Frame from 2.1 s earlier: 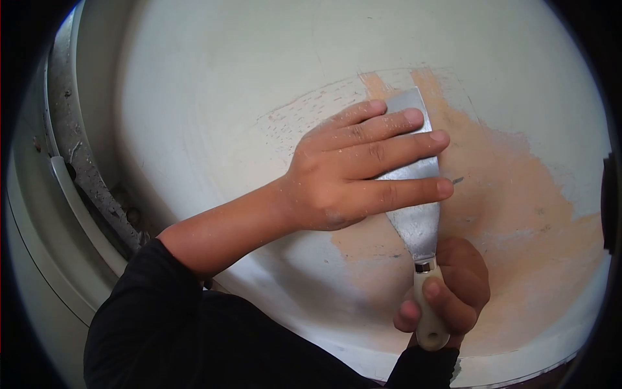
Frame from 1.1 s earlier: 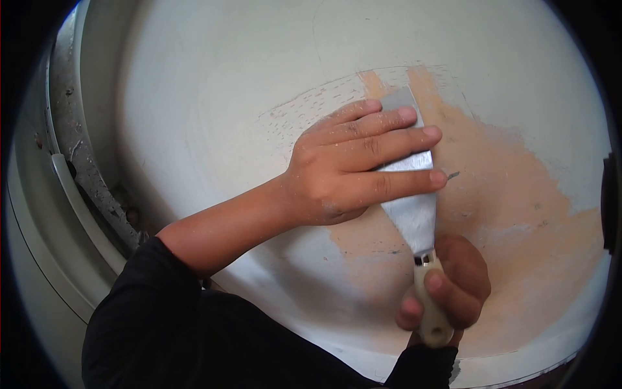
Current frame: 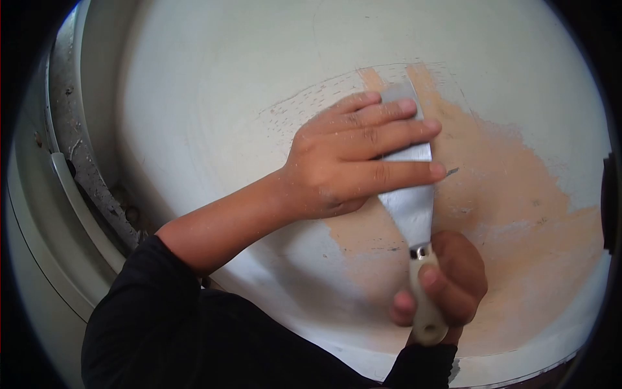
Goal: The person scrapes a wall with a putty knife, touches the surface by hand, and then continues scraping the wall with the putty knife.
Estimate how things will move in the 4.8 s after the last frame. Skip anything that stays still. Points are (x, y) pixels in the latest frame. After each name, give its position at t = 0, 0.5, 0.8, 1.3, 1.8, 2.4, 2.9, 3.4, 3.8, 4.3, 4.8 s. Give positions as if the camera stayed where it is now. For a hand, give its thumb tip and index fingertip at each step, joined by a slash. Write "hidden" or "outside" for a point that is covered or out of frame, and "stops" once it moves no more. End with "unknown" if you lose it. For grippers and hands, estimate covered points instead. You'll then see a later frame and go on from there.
putty knife with cream handle: (412, 211) (405, 204) (395, 206) (390, 193) (334, 289) (324, 338) (317, 352) (311, 333) (359, 317) (421, 212) (389, 203)
left hand: (403, 167)/(430, 167) (398, 161)/(423, 158) (389, 168)/(413, 160) (376, 148)/(408, 139) (287, 242)/(377, 163) (215, 222)/(195, 162) (241, 220)/(211, 157) (236, 231)/(213, 164) (241, 202)/(243, 167) (382, 185)/(407, 144) (387, 167)/(406, 152)
right hand: (389, 292)/(433, 275) (381, 281)/(417, 268) (372, 264)/(400, 257) (369, 251)/(403, 246) (319, 328)/(333, 319) (314, 363)/(325, 356) (306, 371)/(315, 364) (299, 355)/(313, 349) (352, 358)/(369, 348) (394, 303)/(448, 260) (383, 290)/(399, 274)

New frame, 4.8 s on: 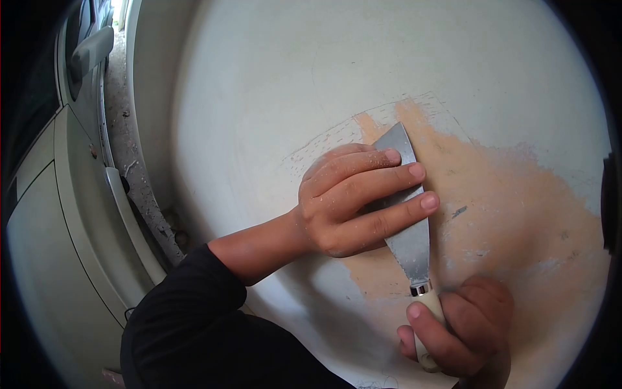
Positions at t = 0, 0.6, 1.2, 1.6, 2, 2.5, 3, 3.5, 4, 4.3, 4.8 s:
putty knife with cream handle: (412, 248) (417, 243) (417, 249) (419, 245) (418, 260) (420, 248) (418, 241) (419, 250) (418, 240) stops
left hand: (415, 212)/(429, 197) (410, 193)/(427, 183) (407, 198)/(425, 192) (408, 199)/(426, 192) (409, 207)/(430, 199) (408, 202)/(430, 194) (407, 199)/(430, 184) (408, 191)/(431, 173) (408, 183)/(431, 162) stops
right hand: (401, 332)/(416, 317) (417, 329)/(430, 305) (408, 337)/(421, 315) (409, 338)/(426, 317) (407, 348)/(417, 327) (409, 337)/(426, 311) (404, 339)/(415, 310) (412, 340)/(430, 307) (411, 334)/(427, 301) (411, 336)/(427, 303) (413, 328)/(434, 287)

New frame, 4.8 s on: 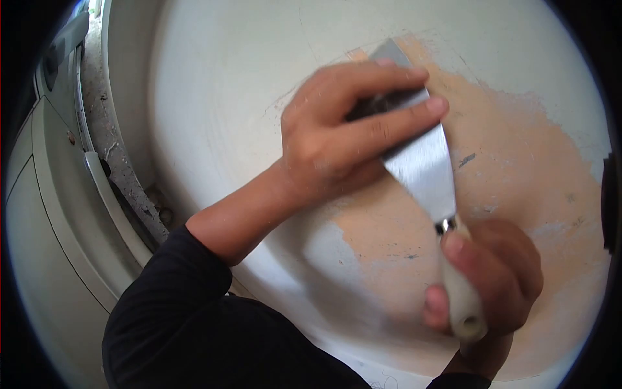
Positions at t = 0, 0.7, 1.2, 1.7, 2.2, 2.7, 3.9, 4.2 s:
putty knife with cream handle: (431, 187) (422, 198) (419, 204) (420, 208) (417, 212) (411, 192) (448, 286) (390, 283)
left hand: (407, 135)/(436, 109) (408, 150)/(431, 131) (407, 158)/(430, 138) (408, 150)/(431, 128) (407, 158)/(432, 141) (402, 137)/(425, 110) (296, 130)/(247, 57) (255, 208)/(218, 153)
right hand: (430, 293)/(454, 243) (403, 303)/(428, 270) (409, 308)/(434, 273) (416, 312)/(435, 280) (402, 307)/(421, 286) (396, 289)/(413, 260) (407, 350)/(435, 334) (374, 331)/(396, 322)

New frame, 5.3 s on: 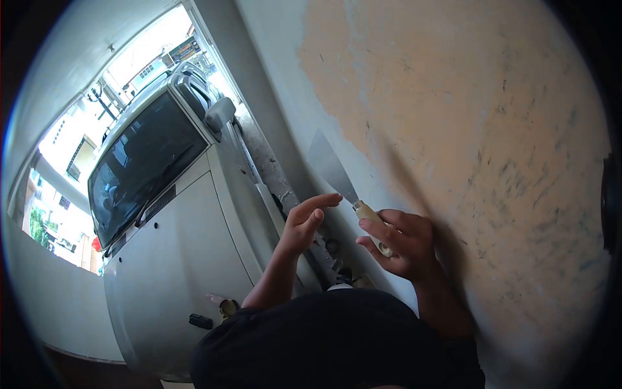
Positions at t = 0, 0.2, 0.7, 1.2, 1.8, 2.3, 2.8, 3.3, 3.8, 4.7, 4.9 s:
putty knife with cream handle: (350, 194) (336, 206) (335, 186) (330, 128) (305, 70) (308, 83) (314, 87) (321, 86) (317, 83) (315, 77) (317, 83)
left hand: (322, 211)/(334, 196) (312, 193)/(336, 183) (317, 176)/(340, 172) (311, 124)/(327, 128) (318, 81)/(296, 69) (332, 79)/(322, 64) (333, 79)/(320, 67) (337, 79)/(327, 65) (337, 78)/(327, 65) stops
right hand: (363, 240)/(365, 224) (357, 249)/(357, 228) (355, 227)/(347, 200) (337, 157)/(341, 121) (303, 80)/(301, 67) (278, 116)/(291, 83) (272, 137)/(285, 105) (296, 122)/(300, 104) (284, 111)/(291, 88) (283, 102)/(290, 82) (283, 113)/(290, 93)

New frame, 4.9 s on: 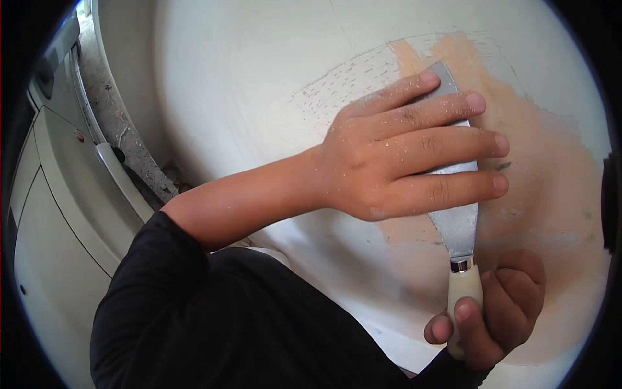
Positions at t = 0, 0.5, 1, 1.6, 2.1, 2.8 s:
putty knife with cream handle: (454, 214) (452, 212) (445, 212) (441, 207) (443, 205) (446, 205)
left hand: (452, 170)/(487, 172) (455, 168)/(485, 170) (450, 166)/(480, 166) (446, 160)/(475, 164) (443, 159)/(473, 154) (450, 157)/(478, 153)
right hand: (437, 336)/(466, 308) (425, 330)/(457, 299) (425, 337)/(455, 299) (427, 325)/(452, 297) (430, 328)/(459, 297) (439, 313)/(469, 296)

